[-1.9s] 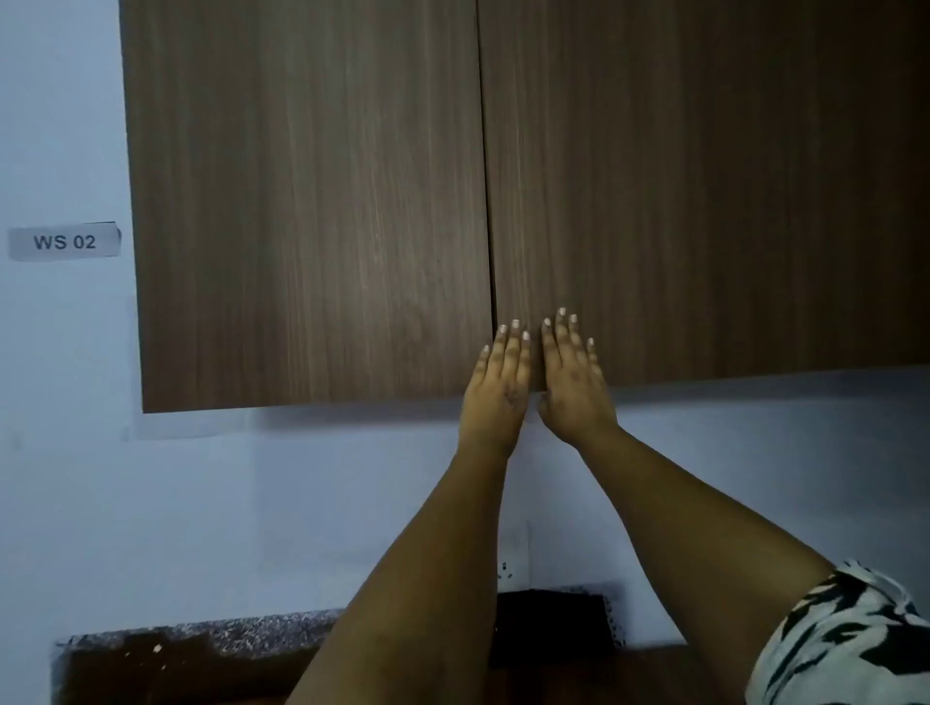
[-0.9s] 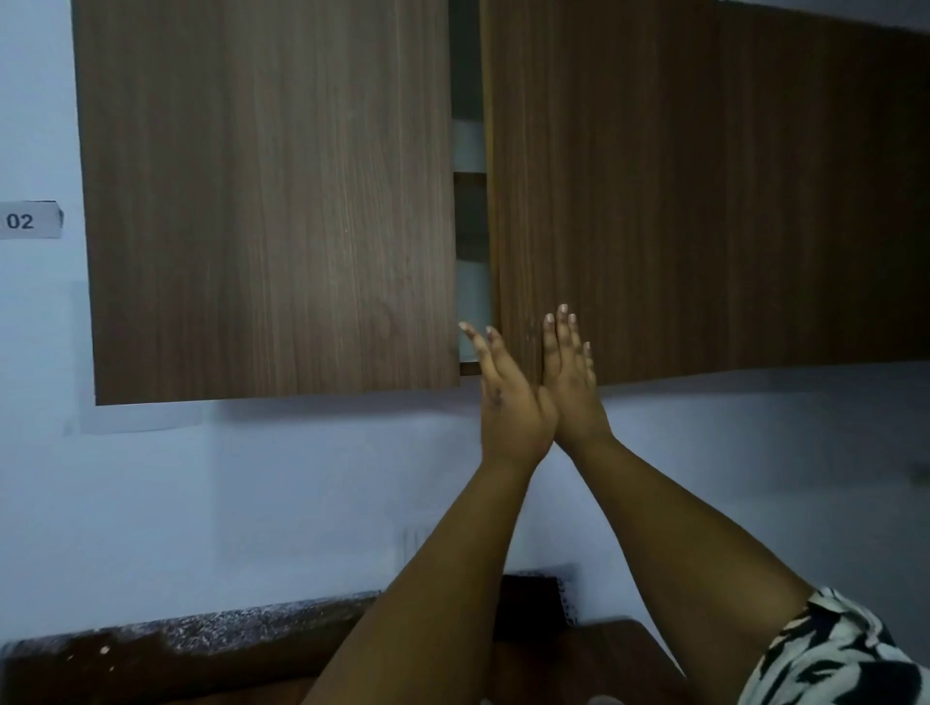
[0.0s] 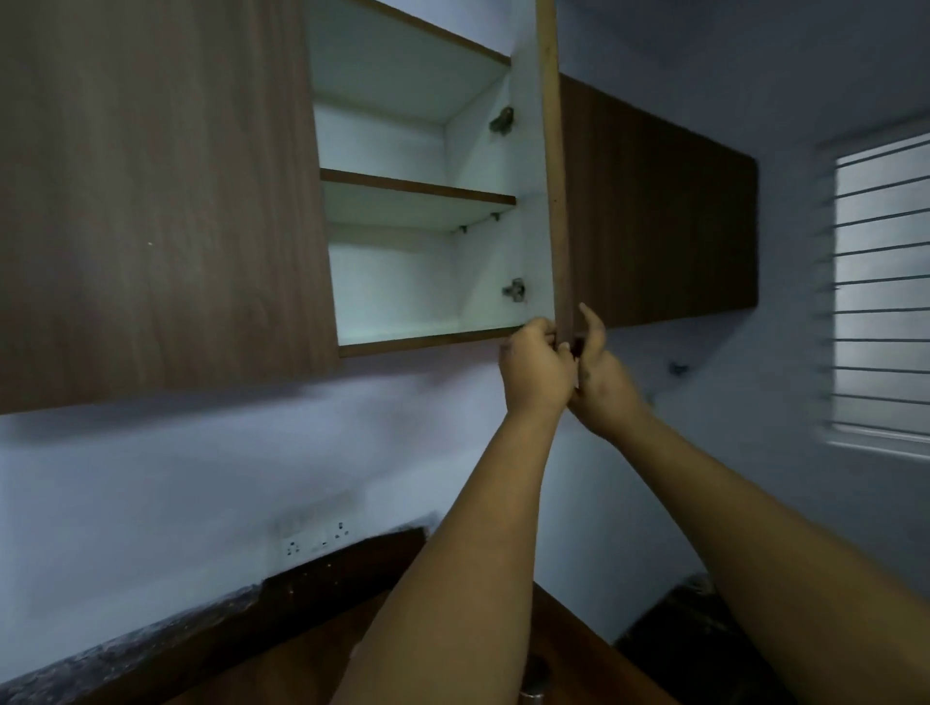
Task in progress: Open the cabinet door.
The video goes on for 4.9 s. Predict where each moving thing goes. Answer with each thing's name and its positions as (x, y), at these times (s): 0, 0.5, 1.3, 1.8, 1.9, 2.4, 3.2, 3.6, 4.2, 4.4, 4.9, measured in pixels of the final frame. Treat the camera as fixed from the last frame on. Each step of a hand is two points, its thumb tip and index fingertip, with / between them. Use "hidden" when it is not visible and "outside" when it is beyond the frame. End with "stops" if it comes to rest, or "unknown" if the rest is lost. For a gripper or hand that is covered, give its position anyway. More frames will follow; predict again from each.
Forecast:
wooden cabinet door: (542, 153) (599, 154) (598, 160) (565, 194) stops
wooden cabinet door: (160, 182) (160, 182) (160, 182) (160, 182) (160, 182) (160, 182) (128, 169) (87, 90) hidden hidden hidden
left hand: (559, 344)/(563, 334) (710, 343)/(715, 330) (763, 346)/(714, 334) (550, 371)/(507, 326) (481, 385)/(441, 333) (246, 390)/(255, 318) (257, 367)/(264, 314) (219, 405)/(209, 329) outside unknown
right hand: (554, 364)/(586, 303) (684, 341)/(691, 291) (751, 338)/(747, 304) (565, 361)/(574, 319) (513, 371)/(520, 325) (304, 341)/(326, 291) (306, 297)/(335, 291) (287, 293)/(327, 283) outside unknown

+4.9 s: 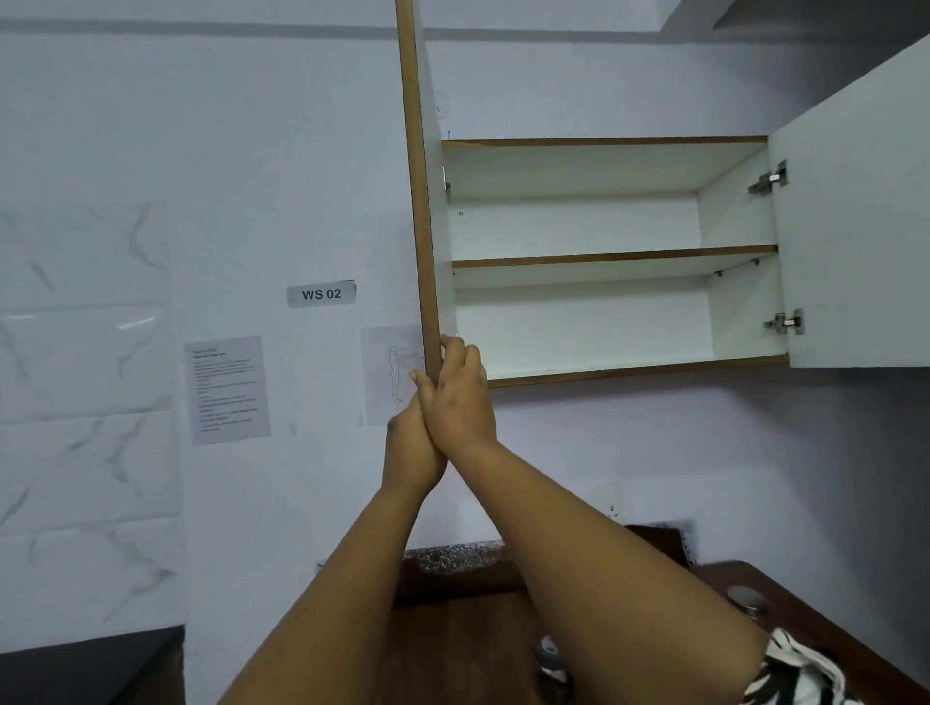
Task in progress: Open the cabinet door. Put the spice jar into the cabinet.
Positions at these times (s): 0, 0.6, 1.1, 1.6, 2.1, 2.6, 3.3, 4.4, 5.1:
wooden cabinet door: (424, 196) (404, 317) stops
grey-lidded garam masala jar: hidden outside outside outside (608, 704) (598, 690) (572, 554) (571, 533) (567, 510)
left hand: (429, 386)/(455, 412) (538, 516)/(501, 489) (617, 652)/(587, 625) (613, 703)/(579, 669) (591, 661)/(571, 642) (571, 618)/(548, 597) (567, 543)/(568, 557) (583, 547)/(551, 521) (571, 533)/(552, 498)
right hand: (418, 366)/(439, 340) (559, 486)/(569, 480) (672, 619)/(683, 617) (645, 703)/(649, 677) outside/(602, 661) (578, 666)/(581, 634) (564, 517)/(567, 539) (579, 503)/(563, 519) (573, 530)/(565, 498)

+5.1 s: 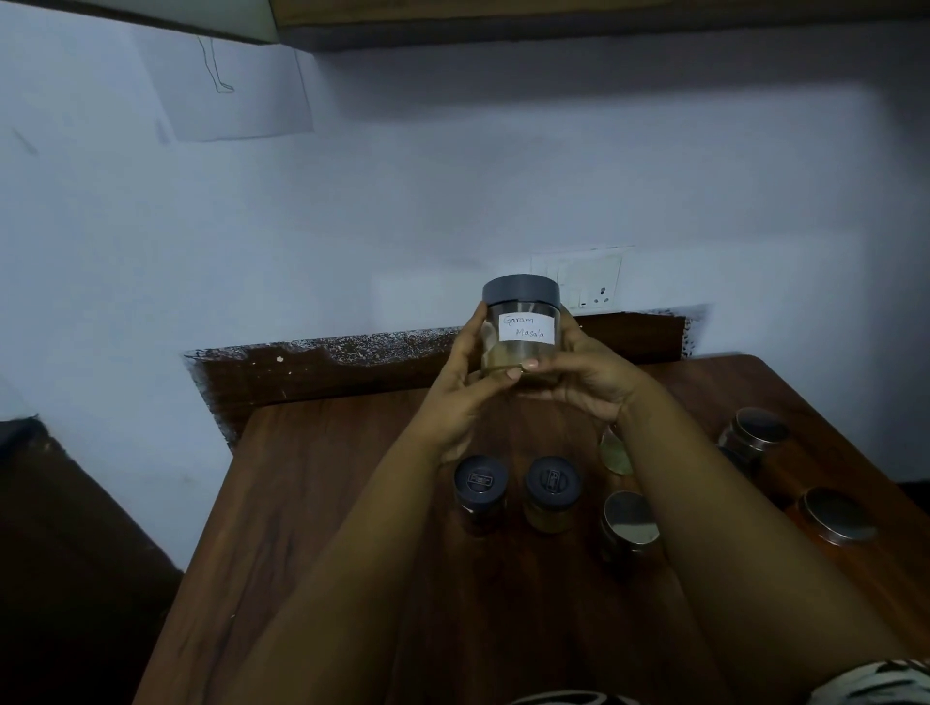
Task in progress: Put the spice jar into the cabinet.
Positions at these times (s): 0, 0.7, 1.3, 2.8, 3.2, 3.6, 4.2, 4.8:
grey-lidded garam masala jar: (522, 329) (517, 239) outside outside outside stops
left hand: (517, 378)/(493, 308) (508, 297)/(477, 217) outside (375, 86)/outside (373, 89)/outside (380, 85)/outside (381, 74)/(355, 23) (465, 353)/(417, 320)
right hand: (522, 374)/(522, 305) (492, 283)/(520, 227) outside outside outside outside outside (480, 334)/(475, 302)

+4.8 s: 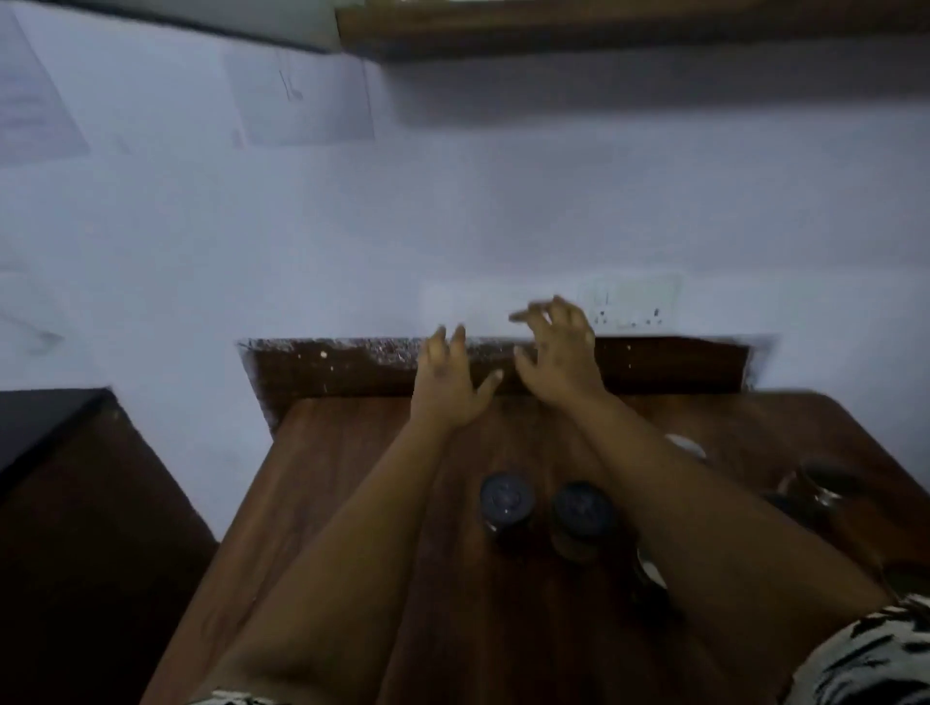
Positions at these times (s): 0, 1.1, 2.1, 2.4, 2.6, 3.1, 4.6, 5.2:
grey-lidded black pepper jar: (506, 509) (472, 446) (492, 394) (480, 386) (482, 381) (489, 358) outside outside
left hand: (500, 367)/(455, 329) (447, 444)/(480, 455) (510, 448)/(475, 387) (486, 420)/(484, 386) (478, 408)/(491, 381) (498, 392)/(494, 360) outside (474, 10)/(444, 13)
right hand: (518, 349)/(516, 315) (478, 411)/(492, 398) (496, 347)/(497, 359) (487, 340)/(484, 348) (489, 334)/(484, 337) (502, 309)/(486, 318) outside outside

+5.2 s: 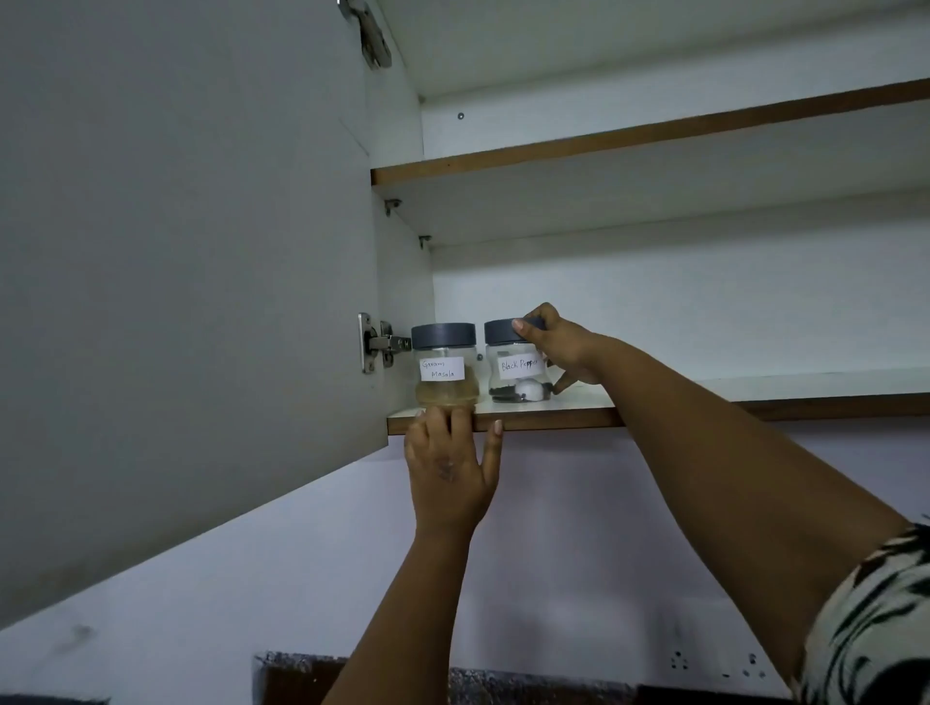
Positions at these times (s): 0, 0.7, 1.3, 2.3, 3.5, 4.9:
left hand: (490, 421)/(469, 418) (493, 426)/(465, 416) (510, 457)/(467, 414) outside outside outside/(724, 663)
right hand: (513, 321)/(523, 329) (520, 323)/(518, 324) (557, 373)/(577, 335) outside outside (821, 609)/(770, 564)

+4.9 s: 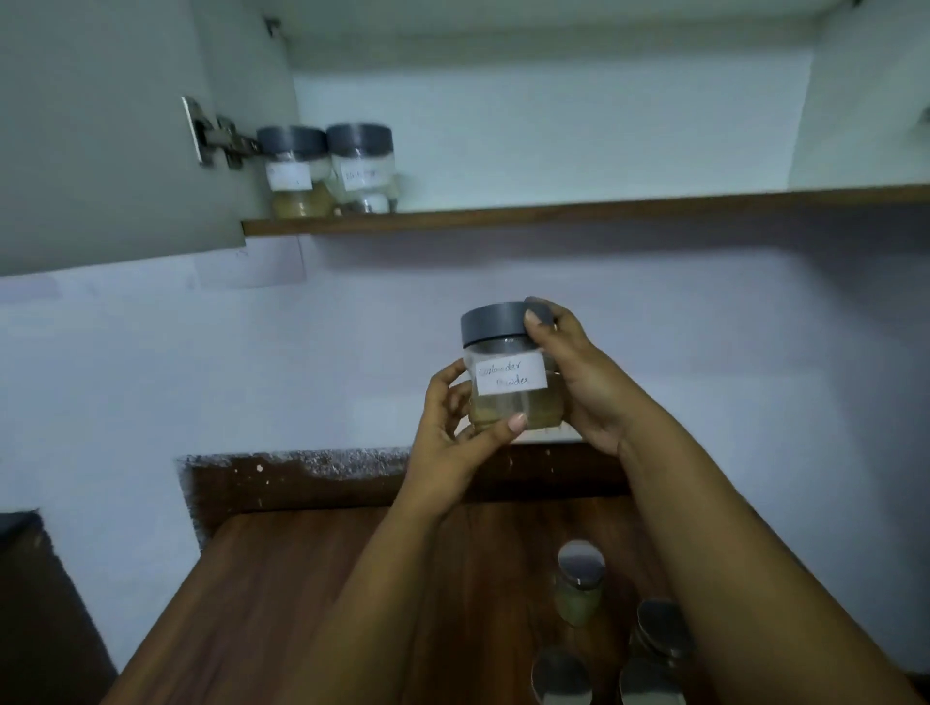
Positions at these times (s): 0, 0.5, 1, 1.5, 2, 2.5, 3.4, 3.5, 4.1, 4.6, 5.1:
grey-lidded black pepper jar: (363, 169) (363, 169) (363, 169) (363, 169) (363, 169) (364, 174) (362, 193) hidden hidden hidden hidden
grey-lidded coriander powder jar: (511, 368) (454, 112) (431, 162) (429, 169) (426, 168) (424, 167) (421, 191) hidden hidden hidden hidden
steel-lidded glass spice jar: (561, 680) (561, 680) (561, 680) (561, 680) (561, 680) (561, 680) (561, 680) (561, 680) (558, 667) (548, 616) (560, 576)
left hand: (530, 425)/(479, 364) (466, 172)/(416, 102) (427, 186)/(387, 171) (391, 200)/(386, 218) (379, 124)/(369, 101) (367, 124)/(370, 128) (478, 328)/(473, 308) (492, 407)/(484, 386) outside/(490, 653) (549, 641)/(549, 611) (589, 645)/(544, 570)
right hand: (526, 317)/(519, 306) (467, 56)/(466, 48) (441, 132)/(445, 126) (430, 137)/(450, 119) (430, 140)/(448, 119) (427, 139)/(445, 118) (487, 371)/(501, 319) (510, 436)/(523, 386) (547, 704)/(541, 631) (541, 567)/(533, 555) (547, 540)/(556, 529)

